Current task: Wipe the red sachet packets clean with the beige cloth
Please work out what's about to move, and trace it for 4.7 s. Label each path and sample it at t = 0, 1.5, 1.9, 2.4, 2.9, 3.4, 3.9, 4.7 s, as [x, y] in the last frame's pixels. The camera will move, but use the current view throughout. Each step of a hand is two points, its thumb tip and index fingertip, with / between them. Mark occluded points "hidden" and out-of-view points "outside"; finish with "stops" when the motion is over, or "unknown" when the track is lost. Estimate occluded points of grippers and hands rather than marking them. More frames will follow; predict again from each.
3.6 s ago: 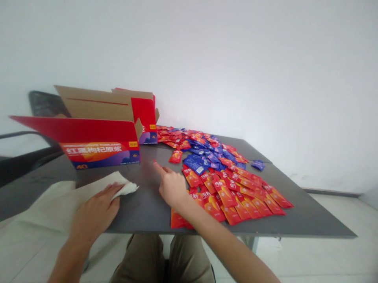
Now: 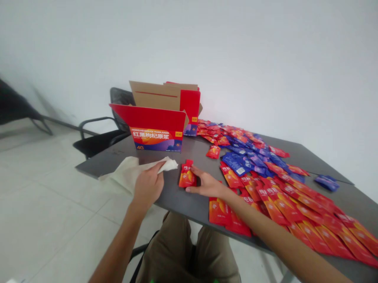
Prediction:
beige cloth: [131, 175] [156, 176] [154, 174] [154, 175] [153, 172] [153, 175] [152, 177] [155, 176]
red sachet packet: [188, 175] [189, 183] [187, 181] [186, 183] [188, 183] [187, 176] stops
left hand: [162, 172]/[168, 163] [182, 184]/[193, 175] [178, 185]/[190, 174] [178, 186]/[190, 176] [180, 180]/[190, 170] [176, 190]/[187, 179] stops

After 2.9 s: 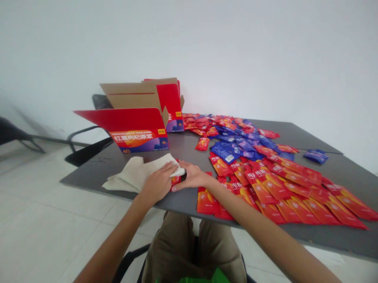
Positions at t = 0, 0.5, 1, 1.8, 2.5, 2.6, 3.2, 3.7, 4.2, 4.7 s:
red sachet packet: [177, 178] [175, 172] [175, 172] [176, 172] [176, 178] [176, 180] [174, 169] stops
left hand: [169, 177]/[179, 166] [165, 187]/[175, 175] [164, 186]/[176, 174] [166, 185]/[178, 173] [168, 178]/[178, 168] [167, 182]/[178, 171] [166, 188]/[177, 174] [166, 187]/[176, 174] [166, 186]/[177, 173] [166, 183]/[177, 172]

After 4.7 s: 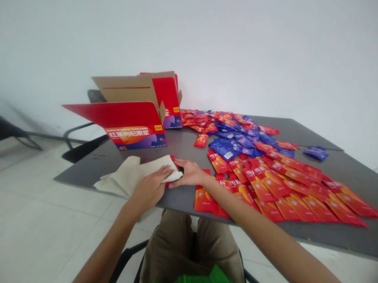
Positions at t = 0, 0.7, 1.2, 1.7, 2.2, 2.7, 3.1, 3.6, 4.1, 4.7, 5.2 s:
red sachet packet: [172, 168] [170, 179] [170, 166] [171, 166] [172, 168] [171, 178] [172, 167] [172, 178] [172, 177] [170, 179] [169, 166]

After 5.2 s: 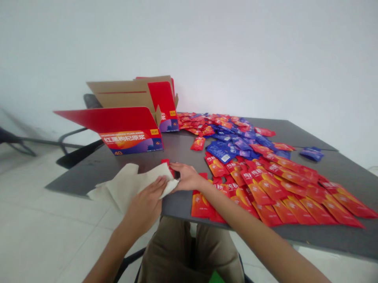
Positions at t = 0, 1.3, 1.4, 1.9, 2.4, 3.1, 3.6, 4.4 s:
beige cloth: [129, 186] [129, 181] [126, 182] [126, 178] [127, 176] [125, 187] [125, 185] [112, 178]
red sachet packet: [167, 168] [169, 169] [168, 168] [168, 181] [169, 179] [167, 168] [168, 167] [165, 177]
left hand: [160, 190]/[171, 176] [158, 184]/[169, 172] [159, 184]/[169, 172] [158, 180]/[168, 169] [159, 178]/[168, 167] [158, 189]/[168, 175] [158, 187]/[168, 174] [142, 177]/[152, 166]

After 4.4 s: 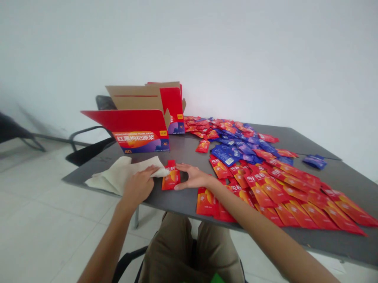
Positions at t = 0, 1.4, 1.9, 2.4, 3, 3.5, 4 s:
beige cloth: [122, 175] [126, 183] [130, 182] [132, 187] [136, 189] [134, 192] [133, 192]
red sachet packet: [171, 177] [174, 183] [177, 182] [178, 185] [177, 186] stops
left hand: [150, 176]/[158, 166] [157, 180]/[169, 170] [165, 178]/[175, 171] [169, 190]/[176, 176] [167, 190]/[175, 175] stops
right hand: [174, 190]/[175, 166] [173, 186]/[168, 168] [178, 195]/[171, 168] [177, 201]/[170, 171] [175, 198]/[169, 172] [175, 199]/[171, 171] [174, 197]/[168, 173]

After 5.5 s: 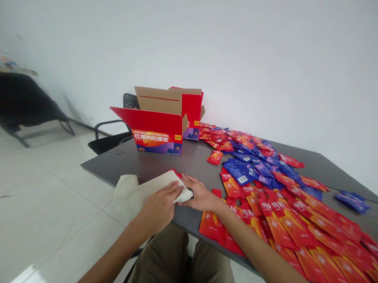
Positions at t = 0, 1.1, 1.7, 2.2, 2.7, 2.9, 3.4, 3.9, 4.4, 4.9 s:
beige cloth: [139, 197] [136, 188] [142, 198] [139, 197] [139, 192] [138, 191] [139, 192] [139, 195] [139, 194] [136, 191]
red sachet packet: [179, 181] [180, 193] [176, 178] [181, 179] [182, 195] [180, 194] [182, 197] [180, 179] [180, 186] [180, 193]
left hand: [172, 197]/[183, 184] [171, 186]/[179, 178] [172, 200]/[185, 187] [172, 196]/[183, 184] [172, 192]/[183, 182] [172, 189]/[181, 179] [172, 193]/[183, 182] [172, 194]/[182, 182] [172, 194]/[183, 183] [170, 188]/[179, 179]

